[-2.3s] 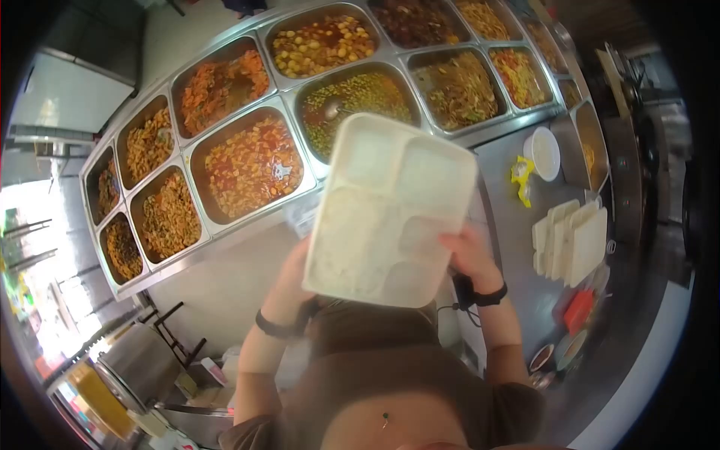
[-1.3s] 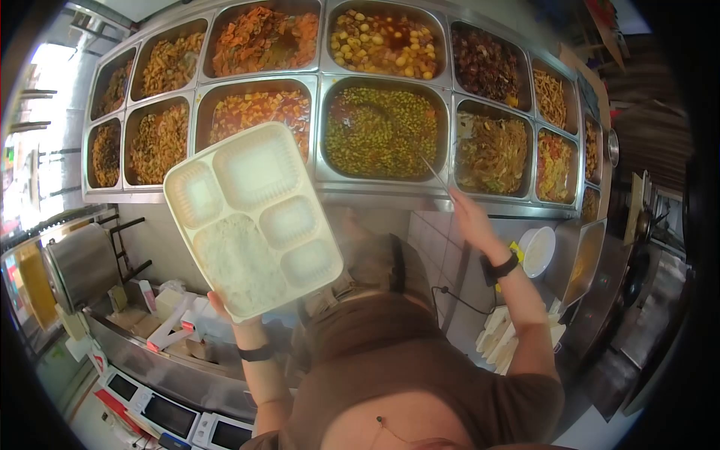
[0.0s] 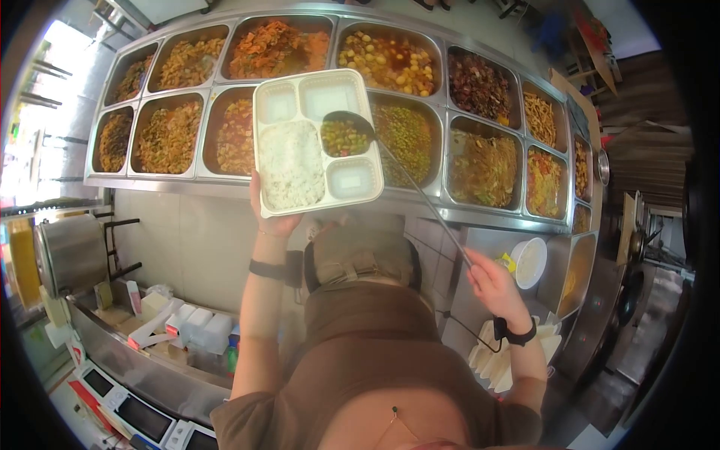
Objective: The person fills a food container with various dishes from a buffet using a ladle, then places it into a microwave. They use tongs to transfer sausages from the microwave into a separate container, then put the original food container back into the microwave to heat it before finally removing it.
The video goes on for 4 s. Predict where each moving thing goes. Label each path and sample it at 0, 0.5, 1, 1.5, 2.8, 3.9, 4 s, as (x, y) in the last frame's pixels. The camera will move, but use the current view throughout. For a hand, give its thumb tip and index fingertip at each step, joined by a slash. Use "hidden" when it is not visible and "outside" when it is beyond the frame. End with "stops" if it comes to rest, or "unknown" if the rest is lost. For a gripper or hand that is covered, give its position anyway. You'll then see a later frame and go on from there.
cream compartment food tray: (316, 142) (223, 147) (116, 191) (79, 197) (75, 152) (70, 166) (71, 165)
long steel ladle: (414, 187) (328, 152) (155, 114) (117, 138) (93, 147) (89, 161) (87, 165)
left hand: (253, 171)/(284, 147) (184, 192)/(208, 164) (96, 230)/(107, 212) (65, 231)/(72, 215) (63, 178)/(71, 161) (64, 191)/(69, 174) (64, 191)/(69, 174)
right hand: (471, 273)/(460, 256) (412, 244)/(398, 221) (162, 163)/(168, 148) (120, 147)/(120, 137) (79, 168)/(87, 161) (81, 184)/(79, 171) (80, 186)/(78, 174)

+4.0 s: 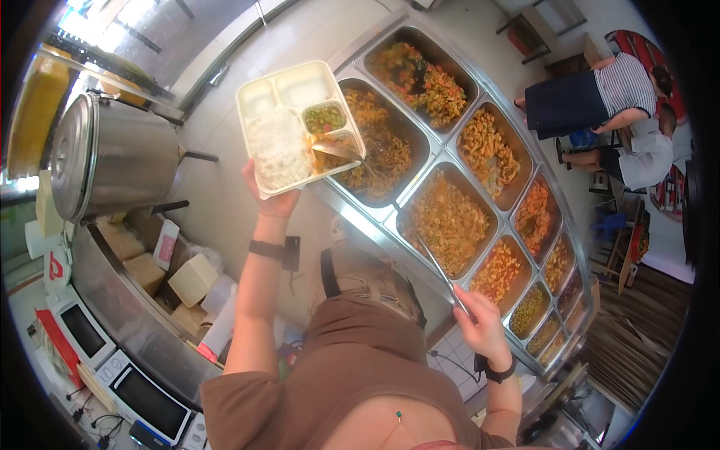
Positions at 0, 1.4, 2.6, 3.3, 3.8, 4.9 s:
cream compartment food tray: (299, 128) (356, 169) (472, 214) (483, 233) (433, 212) (259, 177)
long steel ladle: (405, 219) (456, 225) (506, 271) (504, 278) (473, 255) (425, 207)
paper order receipt: hidden (305, 187) (420, 208) (435, 227) (376, 214) hidden
left hand: (252, 158)/(276, 132) (328, 213)/(324, 163) (443, 239)/(438, 197) (456, 259)/(446, 207) (388, 248)/(392, 213) (212, 232)/(229, 197)
right hand: (460, 310)/(459, 286) (472, 277)/(472, 258) (499, 315)/(497, 301) (500, 320)/(495, 307) (479, 282)/(475, 269) (444, 241)/(438, 228)

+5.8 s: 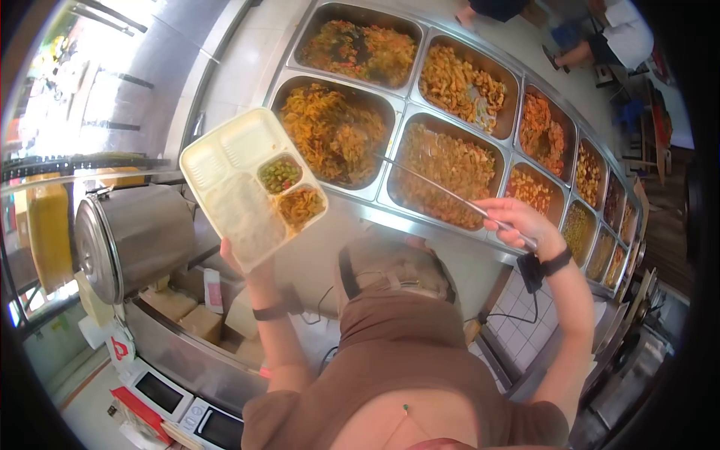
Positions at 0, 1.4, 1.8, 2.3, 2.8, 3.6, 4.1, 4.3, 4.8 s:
cream compartment food tray: (253, 189) (321, 166) (258, 208) (268, 207) (298, 177) (352, 171) (256, 124) (231, 80) (218, 73)
long steel ladle: (433, 184) (414, 149) (399, 150) (428, 174) (443, 166) (439, 143) (429, 61) (409, 76) (411, 53)
left hand: (223, 239)/(236, 207) (277, 208)/(300, 180) (227, 260)/(240, 231) (232, 256)/(244, 229) (255, 217)/(275, 190) (302, 213)/(322, 182) (199, 165)/(228, 137) (171, 110)/(207, 88) (163, 102)/(189, 84)
right hand: (491, 213)/(474, 206) (467, 240)/(460, 211) (435, 196)/(430, 178) (470, 208)/(457, 197) (510, 233)/(495, 215) (496, 218)/(486, 191) (449, 107)/(448, 85) (418, 120)/(421, 103) (427, 96)/(429, 82)

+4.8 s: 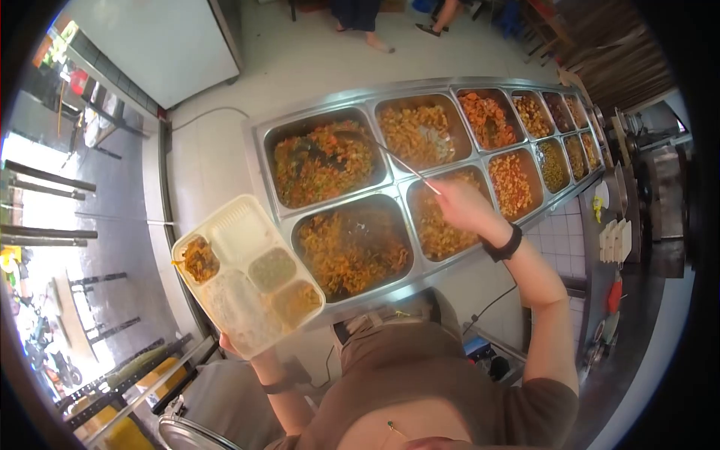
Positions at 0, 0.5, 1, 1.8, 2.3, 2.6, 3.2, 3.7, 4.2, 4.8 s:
cream compartment food tray: (248, 276) (242, 288) (250, 271) (273, 247) (257, 274) (260, 273) (273, 245) (280, 250) (278, 257) (299, 312)
long steel ladle: (403, 164) (393, 194) (375, 205) (365, 211) (357, 205) (364, 205) (380, 219) (375, 230) (376, 196) (357, 218)
left hand: (221, 332)/(229, 300) (223, 341)/(225, 312) (223, 324)/(229, 295) (239, 292)/(253, 265) (230, 321)/(236, 296) (232, 321)/(238, 293) (238, 289)/(251, 261) (243, 297)/(256, 268) (245, 300)/(257, 270) (292, 378)/(286, 343)
right hand: (440, 197)/(430, 181) (432, 212)/(422, 205) (414, 213)/(401, 210) (445, 265)/(430, 241) (378, 222)/(371, 214) (397, 222)/(386, 215) (459, 261)/(442, 243) (457, 283)/(441, 262) (429, 238)/(417, 219) (394, 253)/(385, 236)

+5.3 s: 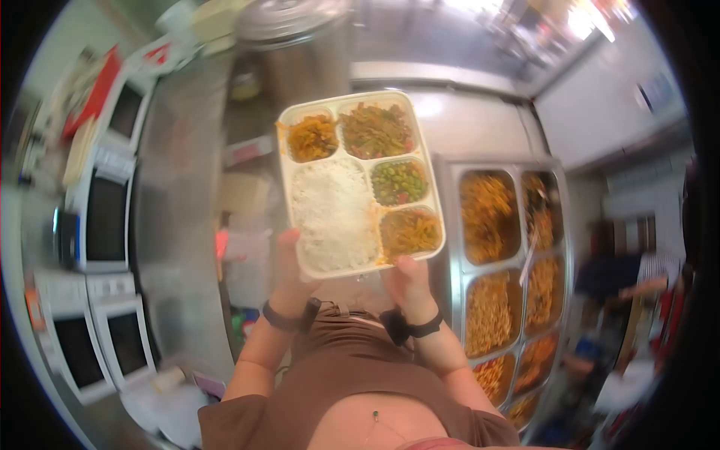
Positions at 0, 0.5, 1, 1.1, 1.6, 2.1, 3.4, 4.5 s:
cream compartment food tray: (360, 183) (239, 246) (222, 281) (213, 315) (212, 354) (198, 167) (199, 183) (135, 330)
paper order receipt: hidden (183, 290) (244, 351) (265, 346) (280, 340) (193, 302) (185, 277) (185, 277)
white microwave door with dark window: (126, 341) (126, 341) (126, 341) (126, 341) (126, 341) (126, 341) (139, 324) (181, 372)
left hand: (289, 223)/(320, 204) (188, 287)/(177, 280) (261, 340)/(256, 337) (283, 328)/(273, 331) (286, 323)/(275, 328) (198, 298)/(185, 296) (184, 268)/(172, 268) (260, 378)/(255, 375)
right hand: (400, 259)/(396, 212) (314, 254)/(295, 226) (274, 258)/(250, 239) (233, 290)/(212, 277) (194, 323)/(180, 326) (271, 144)/(249, 137) (269, 162)/(247, 152) (148, 306)/(142, 305)

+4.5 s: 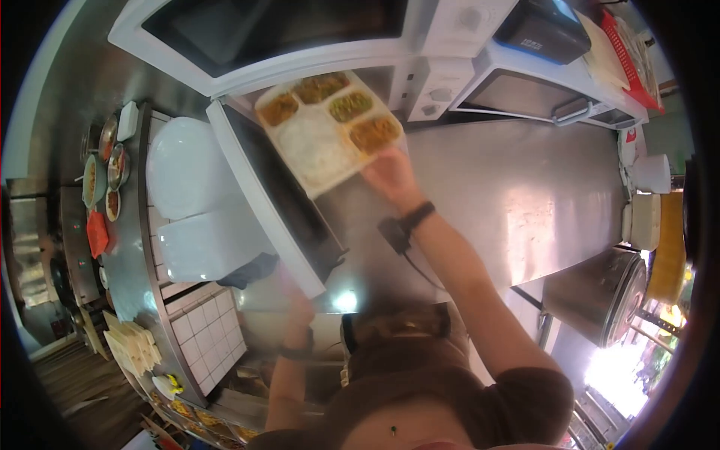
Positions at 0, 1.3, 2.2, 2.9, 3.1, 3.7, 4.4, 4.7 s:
cream compartment food tray: (328, 127) (593, 200) (565, 153) (524, 79) (541, 81) hidden hidden hidden
white microwave door with dark window: (276, 197) (283, 191) (283, 191) (283, 191) (283, 191) (283, 191) (291, 181) (282, 183)
wide white microwave door with handle: (526, 97) (526, 97) (468, 165) (499, 167) (512, 154) (526, 96) stops
left hand: (297, 281)/(294, 269) (587, 219)/(576, 205) (513, 254)/(502, 236) (543, 246)/(540, 229) (556, 219)/(552, 203) (484, 171)/(472, 142) (374, 255)/(357, 223) (360, 283)/(346, 253)
right hand: (377, 152)/(363, 128) (601, 248)/(598, 222) (579, 188)/(569, 168) (526, 87)/(523, 82) (567, 125)/(559, 121) (570, 119)/(568, 126) (491, 173)/(487, 179) (345, 97)/(349, 95)

